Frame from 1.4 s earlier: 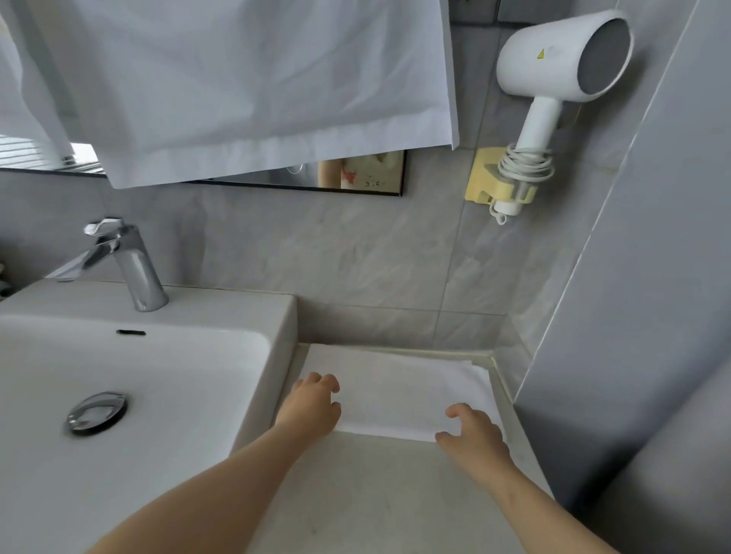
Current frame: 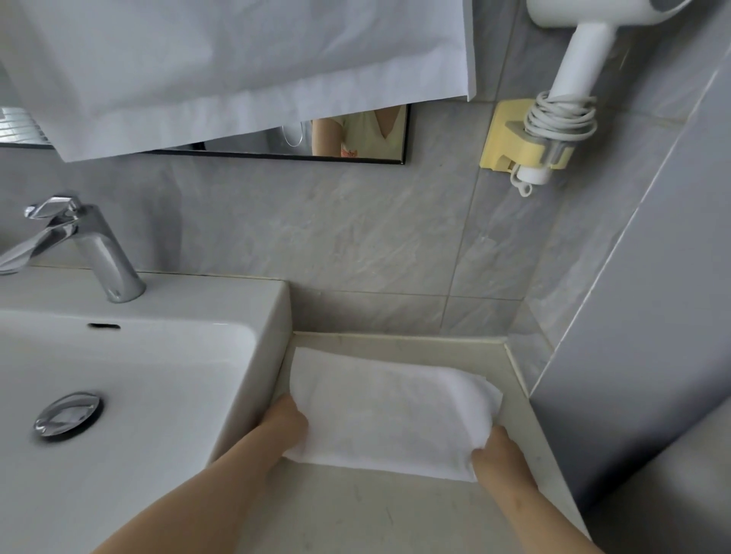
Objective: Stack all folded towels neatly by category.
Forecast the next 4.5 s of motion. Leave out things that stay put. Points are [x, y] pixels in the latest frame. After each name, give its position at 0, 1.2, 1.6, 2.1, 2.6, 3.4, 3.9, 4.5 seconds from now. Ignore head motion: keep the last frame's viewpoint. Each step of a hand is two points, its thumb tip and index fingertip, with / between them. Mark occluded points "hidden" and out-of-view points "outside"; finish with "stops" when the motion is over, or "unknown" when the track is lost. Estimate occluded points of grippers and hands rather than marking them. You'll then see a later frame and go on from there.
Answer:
folded white towel: [391, 415] [177, 461] outside outside outside outside outside outside
left hand: [293, 415]/[285, 403] [59, 410]/[62, 425] outside unknown
right hand: [482, 452]/[485, 439] [242, 418]/[264, 429] outside outside outside outside outside outside

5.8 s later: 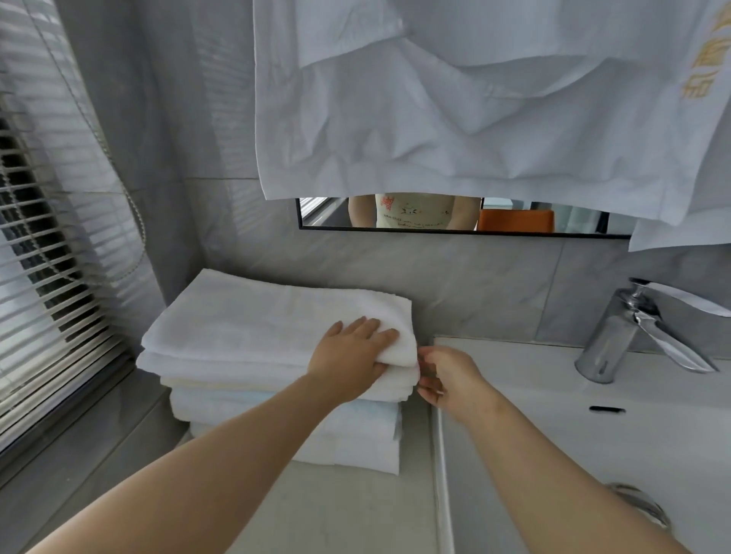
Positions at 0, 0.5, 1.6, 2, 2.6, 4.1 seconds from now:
folded white towel: [286, 321] [292, 324] [286, 320] [293, 322] [295, 309] [291, 322]
stack of folded towels: [274, 379] [274, 379] [272, 374] [285, 377] [289, 364] [285, 382]
left hand: [383, 351]/[395, 322] [401, 359]/[409, 331] [348, 333]/[366, 367] [233, 311]/[222, 338] [182, 314]/[158, 322] [218, 329]/[210, 361]
right hand: [422, 363]/[412, 354] [422, 363]/[411, 349] [381, 315]/[395, 330] [387, 339]/[385, 339] [382, 312]/[393, 309] [393, 327]/[393, 351]

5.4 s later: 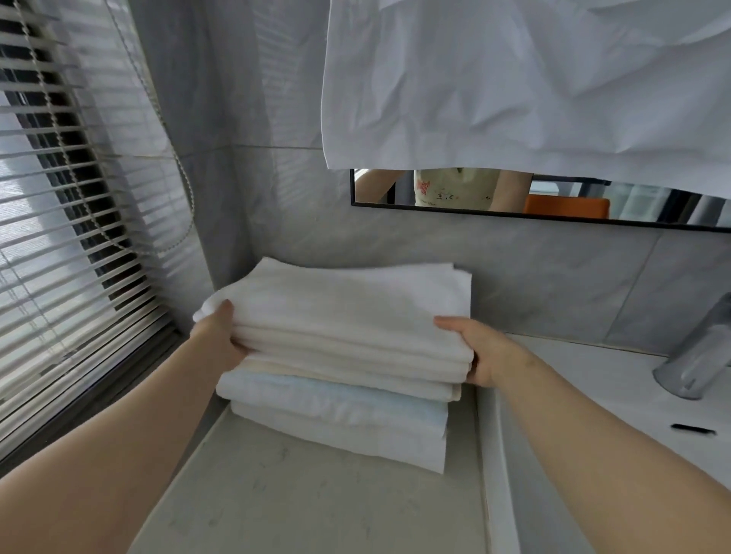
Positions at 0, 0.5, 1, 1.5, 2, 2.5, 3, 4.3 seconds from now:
left hand: [230, 293]/[214, 313] [221, 293]/[207, 315] [217, 291]/[201, 311] [238, 297]/[222, 326] [236, 294]/[205, 322] [227, 287]/[218, 307] [218, 305]/[213, 313] [232, 300]/[211, 328]
right hand: [424, 321]/[425, 330] [421, 322]/[423, 333] [421, 324]/[424, 335] [422, 327]/[428, 346] [422, 338]/[422, 344] [429, 324]/[425, 339] [429, 312]/[426, 317] [442, 353]/[439, 374]

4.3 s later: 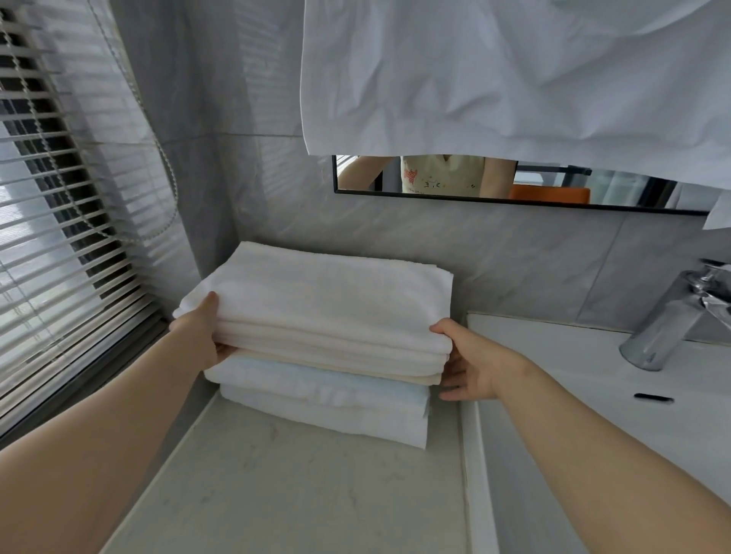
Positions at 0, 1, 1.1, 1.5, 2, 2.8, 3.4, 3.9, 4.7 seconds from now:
stack of folded towels: [326, 348] [326, 352] [326, 352] [325, 352] [305, 342] [325, 343] [318, 347] [315, 356] [319, 357]
left hand: [219, 287]/[198, 315] [254, 289]/[239, 330] [261, 290]/[251, 336] [316, 300]/[293, 348] [357, 292]/[349, 340] [226, 277]/[192, 307] [214, 283]/[196, 302] [208, 285]/[194, 304] [236, 287]/[213, 319]
right hand: [422, 333]/[421, 353] [420, 339]/[419, 348] [422, 332]/[419, 346] [419, 338]/[417, 342] [418, 314]/[416, 318] [412, 303]/[406, 321] [406, 311]/[401, 319] [409, 327]/[402, 332] [414, 333]/[414, 370]

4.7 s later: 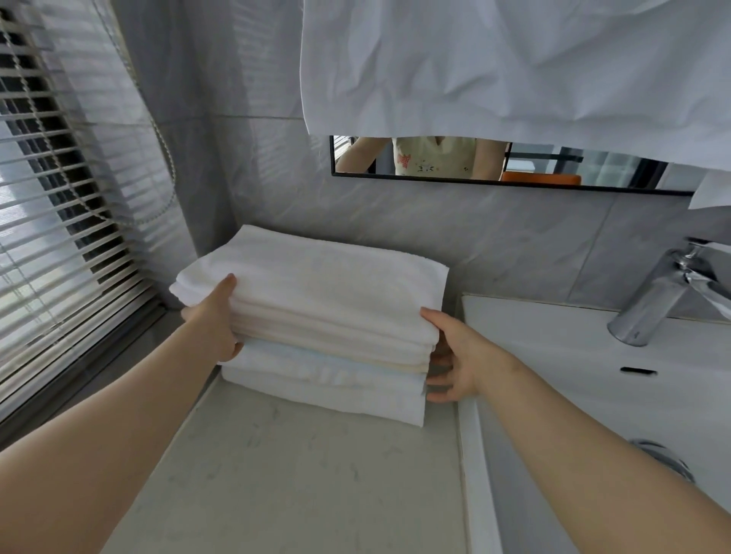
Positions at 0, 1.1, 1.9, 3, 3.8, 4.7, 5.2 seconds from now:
left hand: [236, 270]/[213, 303] [302, 279]/[278, 323] [286, 271]/[253, 318] [235, 255]/[231, 299] [299, 282]/[288, 312] [287, 278]/[281, 327] [235, 267]/[219, 307]
right hand: [413, 312]/[412, 348] [410, 308]/[415, 319] [413, 296]/[414, 311] [405, 300]/[412, 325] [407, 304]/[415, 324] [402, 306]/[411, 332] [400, 305]/[409, 338]

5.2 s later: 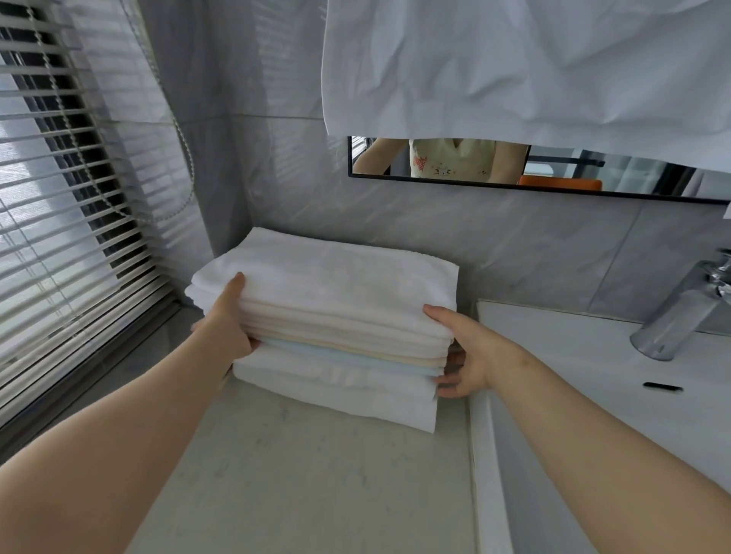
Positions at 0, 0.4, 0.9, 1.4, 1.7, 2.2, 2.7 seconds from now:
folded white towel: [335, 281] [337, 278] [338, 260] [344, 284] [338, 288] [341, 280] [340, 278]
stack of folded towels: [330, 336] [331, 331] [332, 313] [338, 336] [331, 342] [335, 336] [333, 335]
left hand: [250, 266]/[232, 305] [233, 258]/[223, 295] [229, 250]/[215, 262] [236, 265]/[219, 284] [230, 276]/[209, 296] [318, 281]/[303, 333] [302, 315]/[326, 361]
right hand: [414, 310]/[422, 343] [424, 297]/[414, 323] [428, 278]/[420, 270] [434, 307]/[424, 308] [429, 320]/[418, 316] [442, 299]/[424, 315] [446, 315]/[421, 346]

